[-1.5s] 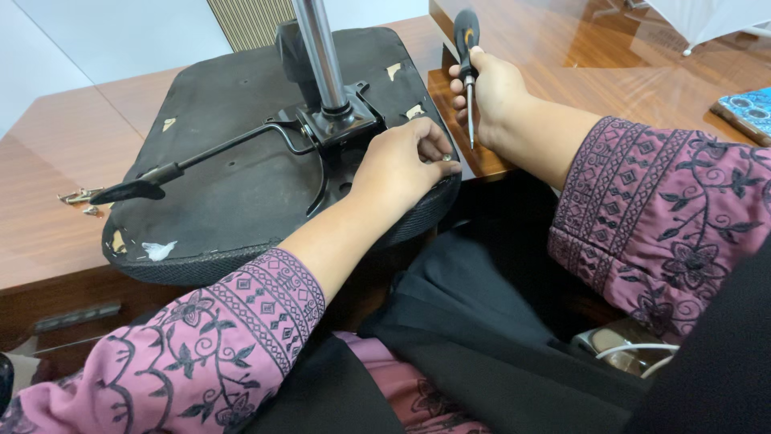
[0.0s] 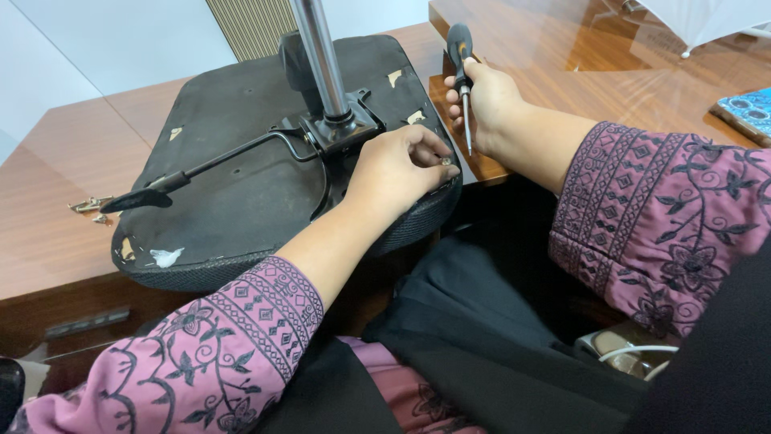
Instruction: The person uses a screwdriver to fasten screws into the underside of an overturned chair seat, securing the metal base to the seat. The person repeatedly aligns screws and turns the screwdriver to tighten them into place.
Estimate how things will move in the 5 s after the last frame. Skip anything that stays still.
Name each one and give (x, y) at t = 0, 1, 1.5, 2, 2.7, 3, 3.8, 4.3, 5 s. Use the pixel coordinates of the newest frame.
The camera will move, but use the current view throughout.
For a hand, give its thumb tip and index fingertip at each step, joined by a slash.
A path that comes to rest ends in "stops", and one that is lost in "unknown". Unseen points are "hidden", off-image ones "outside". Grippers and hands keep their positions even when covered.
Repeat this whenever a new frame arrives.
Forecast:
black-handled screwdriver: (463, 80) (445, 75) (406, 106) (397, 115) (390, 121) (385, 122) (403, 112) (449, 105) (438, 111)
small silver screw: (445, 162) (374, 118) hidden hidden hidden hidden hidden hidden hidden
left hand: (448, 176)/(440, 162) (378, 125)/(371, 113) (221, 129)/(219, 118) (106, 187)/(88, 177) (128, 231)/(122, 226) (125, 222)/(117, 222) (110, 93)/(113, 95) (335, 183)/(316, 182) (336, 188)/(320, 194)
right hand: (471, 60)/(452, 82) (452, 45)/(441, 74) (395, 98)/(397, 105) (390, 110)/(385, 115) (379, 115)/(372, 124) (379, 115)/(373, 123) (398, 96)/(398, 110) (449, 75)/(451, 102) (436, 82)/(435, 104)

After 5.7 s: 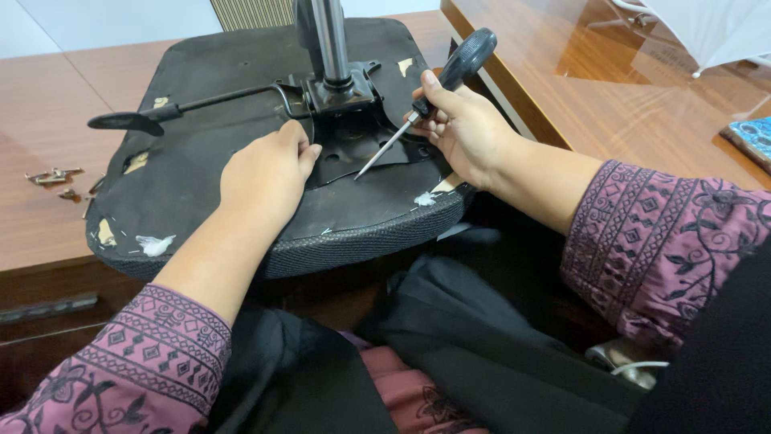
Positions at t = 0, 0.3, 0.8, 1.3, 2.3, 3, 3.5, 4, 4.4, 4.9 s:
black-handled screwdriver: (426, 104) (424, 108) (410, 119) (389, 127) (454, 101) (416, 172) (429, 155) (400, 167) (391, 152) (375, 161)
black padded chair seat: (289, 142) (280, 148) (280, 152) (295, 153) (300, 168) (307, 169) (309, 167) (315, 166) (319, 165) (327, 164)
metal chair base with post and lever: (341, 96) (339, 100) (336, 102) (334, 99) (305, 110) (305, 110) (305, 110) (312, 109) (323, 105) (320, 107)
left hand: (317, 149)/(298, 153) (318, 151)/(301, 155) (316, 151)/(298, 150) (299, 147)/(287, 134) (231, 143)/(214, 128) (195, 130)/(158, 157) (179, 135)/(140, 166) (179, 145)/(118, 166) (182, 145)/(110, 159) (188, 146)/(126, 159)
right hand: (429, 74)/(420, 97) (427, 78)/(420, 100) (412, 86)/(411, 115) (389, 97)/(387, 119) (440, 86)/(435, 91) (385, 172)/(402, 160) (397, 156)/(412, 147) (375, 171)/(400, 155) (377, 142)/(408, 151) (377, 159)/(388, 160)

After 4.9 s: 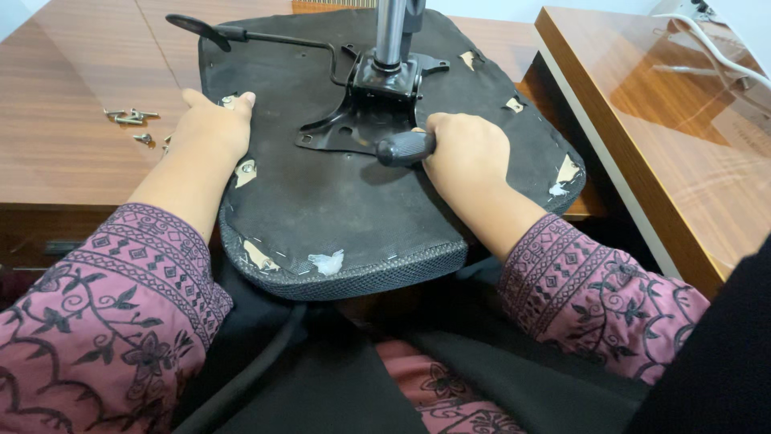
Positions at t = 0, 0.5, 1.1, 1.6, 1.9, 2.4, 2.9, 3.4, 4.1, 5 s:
black-handled screwdriver: (422, 143) (419, 150) (417, 150) (429, 140) (435, 135) (449, 134) (447, 139) (451, 165) (422, 169) (457, 150)
black padded chair seat: (373, 139) (374, 138) (363, 150) (366, 142) (365, 142) (356, 144) (353, 155) (353, 155) (353, 159) (362, 152)
metal chair base with post and lever: (384, 80) (380, 74) (379, 73) (376, 73) (371, 72) (367, 77) (362, 83) (375, 97) (371, 97) (383, 87)
left hand: (247, 98)/(189, 100) (265, 76)/(221, 49) (259, 66)/(221, 66) unknown
right hand: (424, 142)/(434, 145) (415, 136)/(434, 136) (406, 133)/(422, 137) (412, 126)/(430, 127) (415, 123)/(435, 122) (422, 126)/(454, 125) (421, 132)/(457, 131) (415, 160)/(445, 154) (404, 156)/(431, 157) (431, 142)/(450, 139)

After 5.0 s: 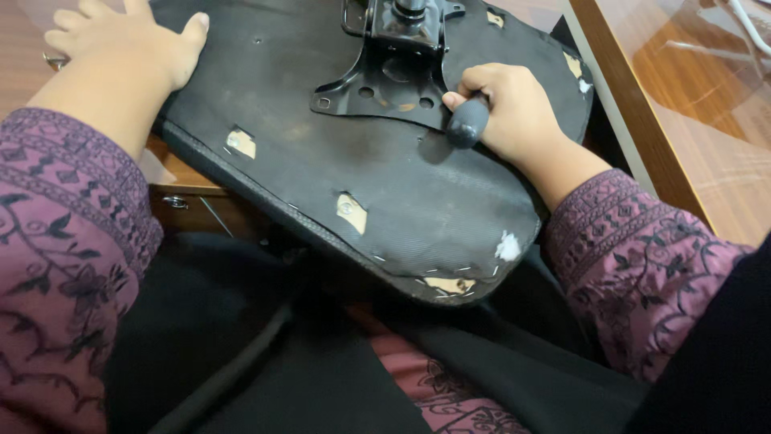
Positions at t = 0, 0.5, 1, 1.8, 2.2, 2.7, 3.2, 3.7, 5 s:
black-handled screwdriver: (473, 113) (501, 98) (501, 100) (501, 102) (497, 100) (497, 101) (497, 99) (499, 101) (500, 115)
black padded chair seat: (367, 106) (375, 108) (371, 111) (357, 114) (356, 112) (355, 113) (350, 112) (343, 115) (356, 119)
metal chair base with post and lever: (406, 27) (414, 22) (414, 24) (411, 27) (409, 25) (410, 22) (409, 20) (408, 22) (422, 38)
bunch of silver screws: (55, 61) hidden hidden (56, 37) (55, 34) (63, 36) hidden hidden hidden
left hand: (192, 25)/outside (183, 45)/(112, 20) (108, 50)/(83, 38) (121, 99)/(117, 52) (104, 117)/(104, 51) (129, 113)/(129, 52) (150, 94)/(146, 25) (156, 64)/(148, 19) (145, 9)/outside
right hand: (446, 102)/(466, 100) (464, 92)/(485, 89) (464, 94)/(487, 92) (463, 95)/(487, 94) (460, 94)/(484, 92) (460, 92)/(483, 90) (458, 89)/(483, 89) (458, 91)/(481, 89) (467, 99)/(490, 102)

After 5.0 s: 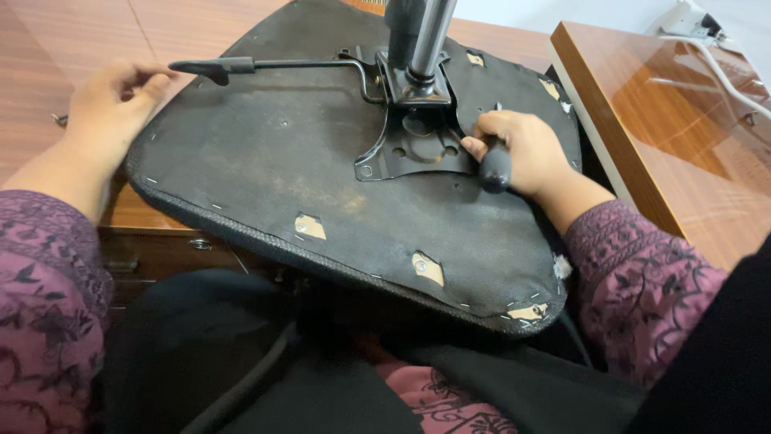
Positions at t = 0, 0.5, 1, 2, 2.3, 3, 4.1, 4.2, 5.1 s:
black-handled screwdriver: (495, 156) (466, 150) (472, 144) (474, 118) (468, 124) (449, 151) (470, 157) (484, 143) (460, 93)
black padded chair seat: (361, 166) (368, 160) (381, 163) (375, 143) (377, 135) (388, 147) stops
metal chair base with post and lever: (418, 93) (406, 90) (411, 89) (409, 78) (412, 78) (403, 92) (406, 103) stops
left hand: (165, 83)/(162, 71) (230, 86)/(202, 88) (233, 97)/(199, 94) (346, 162)/(288, 116) (348, 159)/(317, 124) (337, 156)/(331, 138) (332, 153)/(335, 148) stops
right hand: (463, 144)/(484, 144) (470, 160)/(480, 144) (479, 150)/(479, 136) (477, 125)/(481, 116) (465, 122)/(478, 122) (432, 138)/(459, 151) (441, 132)/(455, 126) (445, 125)/(459, 117) (455, 83)/(445, 94)

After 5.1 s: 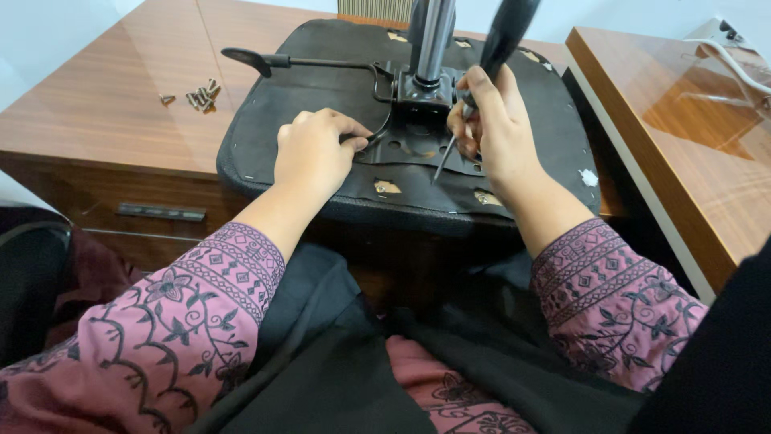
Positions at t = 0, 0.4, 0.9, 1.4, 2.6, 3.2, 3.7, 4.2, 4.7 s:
black-handled screwdriver: (478, 82) (434, 80) (409, 78) (412, 87) (389, 96) (387, 99) (390, 94) (398, 90) (396, 93)
small silver screw: (382, 187) (382, 187) (403, 187) (398, 185) (378, 178) (379, 184) (379, 178) (383, 173) (376, 172)
left hand: (363, 143)/(365, 139) (386, 145)/(376, 142) (402, 192)/(395, 171) (400, 202)/(402, 180) (391, 200)/(385, 182) (394, 208)/(376, 195) (398, 205)/(385, 193) (399, 201)/(376, 190) (392, 202)/(375, 192)
right hand: (474, 72)/(465, 85) (444, 59)/(431, 66) (410, 77)/(386, 85) (431, 77)/(391, 72) (414, 91)/(372, 83) (410, 93)/(390, 104) (405, 102)/(373, 95) (421, 81)/(371, 85) (405, 95)/(375, 91)

